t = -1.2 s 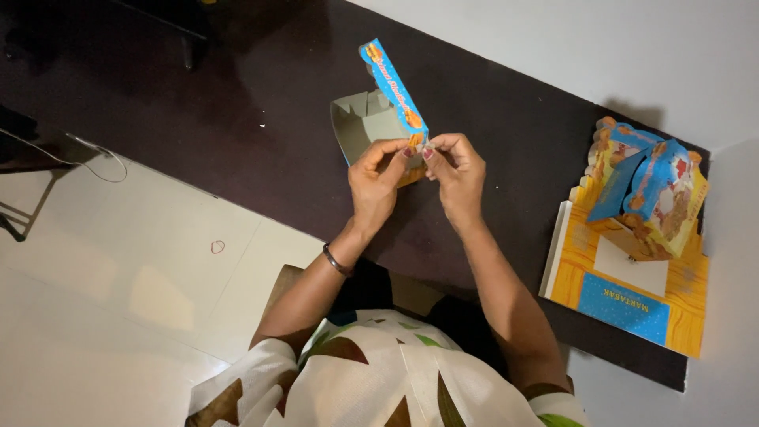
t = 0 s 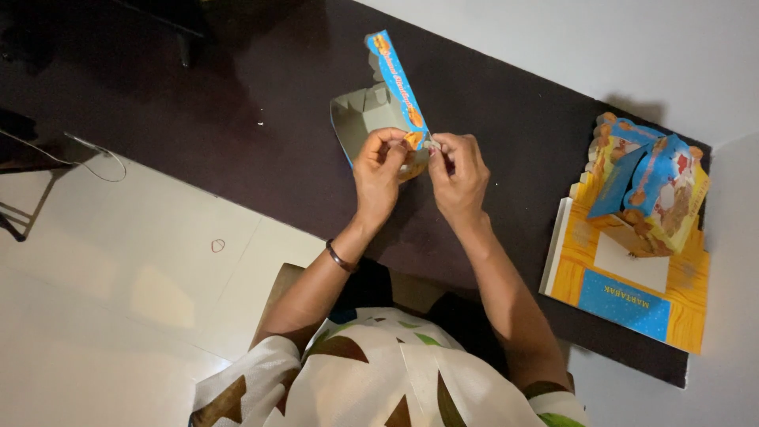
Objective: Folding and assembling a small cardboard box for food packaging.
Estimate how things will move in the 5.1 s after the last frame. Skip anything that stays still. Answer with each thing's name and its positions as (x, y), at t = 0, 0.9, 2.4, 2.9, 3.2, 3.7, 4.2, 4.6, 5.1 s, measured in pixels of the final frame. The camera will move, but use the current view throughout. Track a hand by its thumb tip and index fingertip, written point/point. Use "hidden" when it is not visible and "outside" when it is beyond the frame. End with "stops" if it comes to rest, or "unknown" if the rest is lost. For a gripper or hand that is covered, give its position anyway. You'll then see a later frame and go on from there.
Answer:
left hand: (403, 144)/(405, 135) (405, 151)/(402, 136) (401, 171)/(398, 158) (403, 159)/(404, 157) (398, 160)/(400, 156) (394, 161)/(391, 149) (390, 164)/(395, 160) (398, 167)/(400, 156) (397, 167)/(398, 158)
right hand: (437, 146)/(437, 136) (429, 153)/(434, 145) (414, 161)/(412, 159) (417, 163)/(418, 162) (418, 165)/(418, 165) (409, 165)/(413, 162) (407, 164)/(414, 159) stops

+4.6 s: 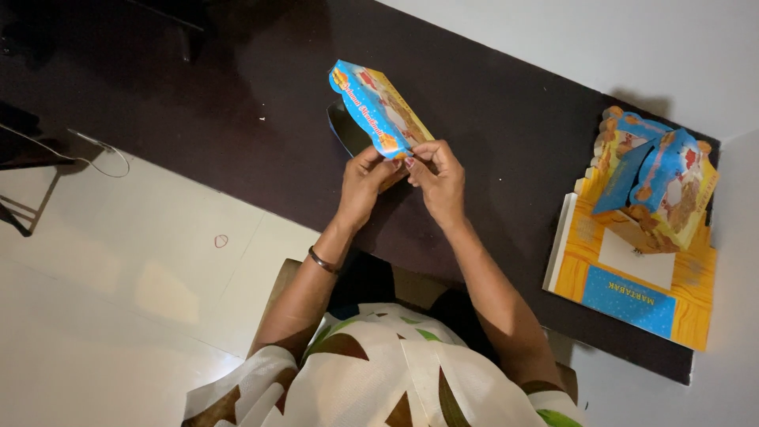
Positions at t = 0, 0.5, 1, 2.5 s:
blue and yellow cardboard food box: (379, 115) (379, 114) (380, 123) (381, 132)
left hand: (400, 162)/(401, 151) (399, 162)/(400, 153) (398, 174)/(394, 173) (388, 182)/(386, 192)
right hand: (408, 159)/(415, 152) (412, 158)/(416, 150) (420, 172)/(423, 162) (411, 179)/(419, 190)

